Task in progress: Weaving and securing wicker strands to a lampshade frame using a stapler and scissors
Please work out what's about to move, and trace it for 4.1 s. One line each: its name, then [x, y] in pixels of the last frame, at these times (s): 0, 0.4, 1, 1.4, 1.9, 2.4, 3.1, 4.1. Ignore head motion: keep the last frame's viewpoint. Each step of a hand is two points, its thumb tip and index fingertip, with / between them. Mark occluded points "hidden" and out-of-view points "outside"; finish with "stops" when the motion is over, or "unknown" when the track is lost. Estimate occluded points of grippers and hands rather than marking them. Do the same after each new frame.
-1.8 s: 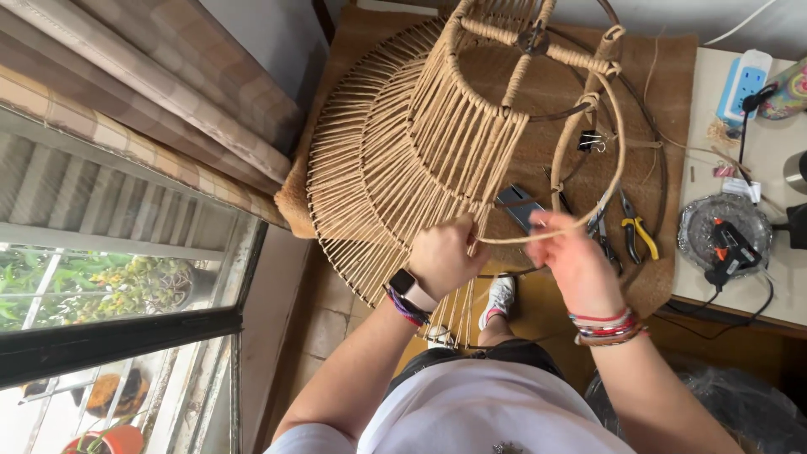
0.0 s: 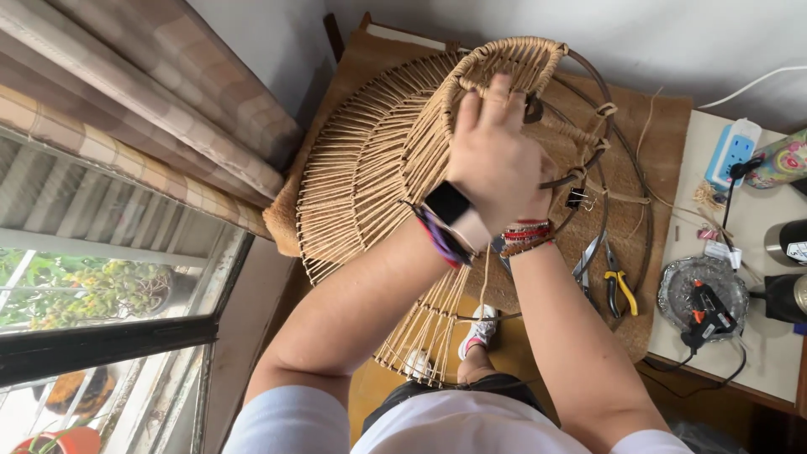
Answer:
tan wicker strand: [487, 271] [521, 227] [530, 292] [528, 261] [492, 340] [506, 292] [503, 243] [470, 378]
left hand: [542, 158]/[523, 169] [541, 304]/[540, 300] [489, 308]/[497, 309] [492, 314]/[486, 313] [483, 295]/[493, 317] [484, 274]/[493, 295] [511, 275]/[517, 275] [465, 332]/[472, 363]
right hand: [507, 212]/[516, 205] [530, 248]/[529, 212] [495, 362]/[502, 363] [527, 336]/[522, 348] [535, 348]/[514, 347] [515, 295]/[514, 285] [504, 249]/[503, 252] [496, 399]/[497, 411]

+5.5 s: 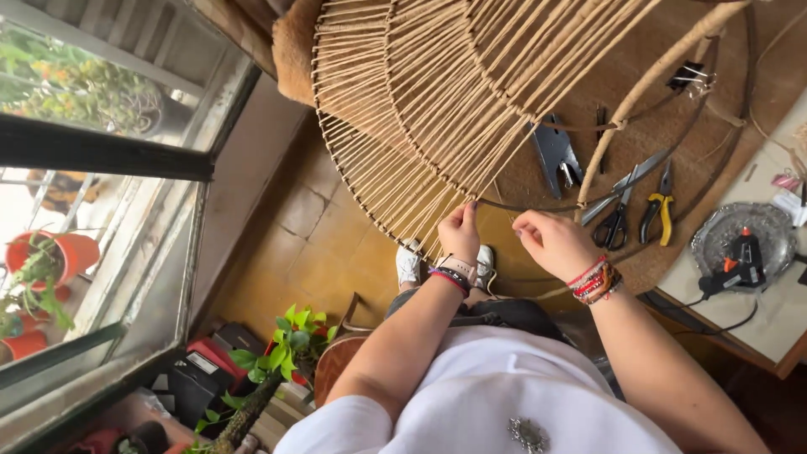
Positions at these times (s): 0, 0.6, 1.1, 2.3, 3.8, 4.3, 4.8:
tan wicker strand: [494, 206] [505, 187] [532, 175] [428, 308] [430, 318] [485, 257] [457, 240]
left hand: [475, 202]/[478, 201] [509, 211]/[513, 212] [473, 208]/[488, 210] [435, 277]/[439, 286] [433, 283]/[452, 282] [443, 239]/[446, 239] [448, 235]/[440, 232]
right hand: [525, 232]/[515, 228] [493, 182]/[492, 187] [534, 272]/[520, 275] [447, 328]/[442, 334] [437, 339]/[433, 340] [466, 287]/[463, 285] [454, 229]/[454, 235]

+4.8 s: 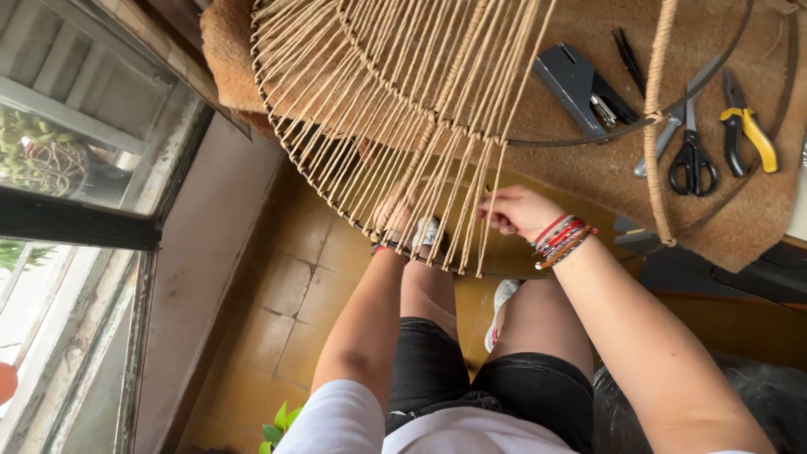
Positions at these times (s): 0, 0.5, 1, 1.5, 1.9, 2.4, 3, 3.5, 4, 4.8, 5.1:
tan wicker strand: [487, 214] [503, 151] [552, 82] [559, 206] [611, 133] [531, 65] outside outside [518, 129] [511, 147] [526, 125]
left hand: [471, 213]/[459, 216] [511, 159]/[510, 149] [514, 52]/[511, 62] [510, 215]/[508, 227] [534, 210]/[514, 198] [560, 198]/[563, 194] outside [587, 18]/[579, 73] [518, 139]/[516, 142] [519, 163]/[528, 172] [561, 158]/[555, 163]
right hand: [479, 199]/[481, 208] [532, 84]/[518, 96] [530, 99]/[521, 92] [596, 115]/[580, 109] [601, 27]/[592, 19] [501, 34]/[493, 41] outside outside outside [514, 134]/[514, 147] [532, 79]/[526, 82]

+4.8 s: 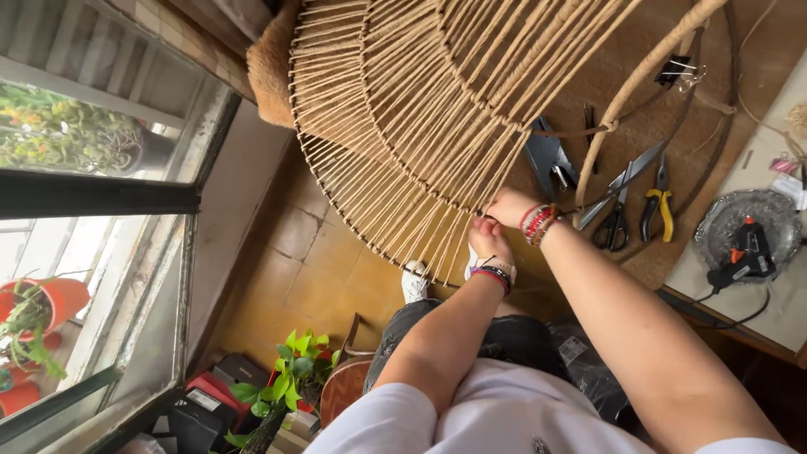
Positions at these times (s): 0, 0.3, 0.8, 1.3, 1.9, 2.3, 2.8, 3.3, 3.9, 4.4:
tan wicker strand: [483, 214] [492, 211] [472, 239] [477, 242] [459, 275] [470, 268] [493, 227] [491, 224] [503, 223] [484, 214]
left hand: [489, 220]/[496, 225] [513, 235]/[512, 231] [475, 242]/[484, 244] [475, 266]/[483, 274] [455, 291]/[463, 299] [459, 299]/[458, 304] [478, 248]/[488, 229] [492, 221]/[494, 223] [513, 225]/[510, 237] [485, 215]/[486, 219]
right hand: [481, 220]/[482, 223] [497, 192]/[495, 188] [504, 227]/[499, 210] [481, 216]/[481, 209] [473, 222]/[477, 219] [483, 229]/[481, 222] [494, 226]/[495, 221] [576, 204]/[574, 204] [724, 43]/[688, 78] [682, 94]/[681, 94]

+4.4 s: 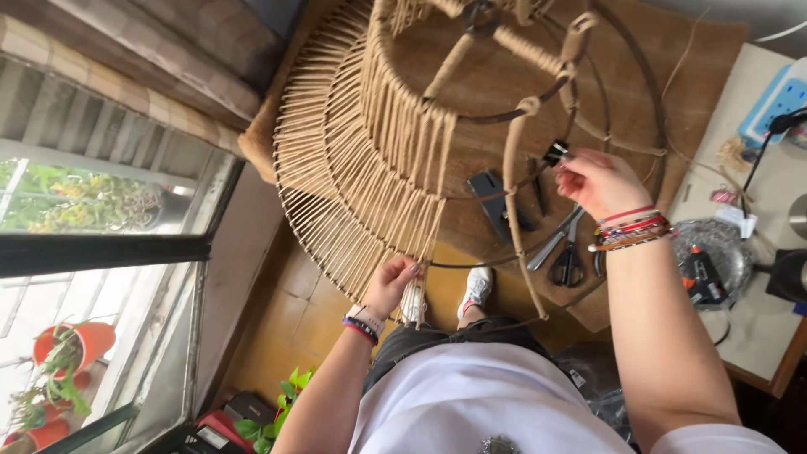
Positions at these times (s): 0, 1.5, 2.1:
black binder clip: [556, 153] [438, 264] [441, 264]
left hand: [421, 266]/[423, 269] [415, 262]/[417, 272] [424, 273]/[425, 286]
right hand: [562, 161]/[562, 161] [434, 270]/[443, 264] [560, 274]/[580, 264]

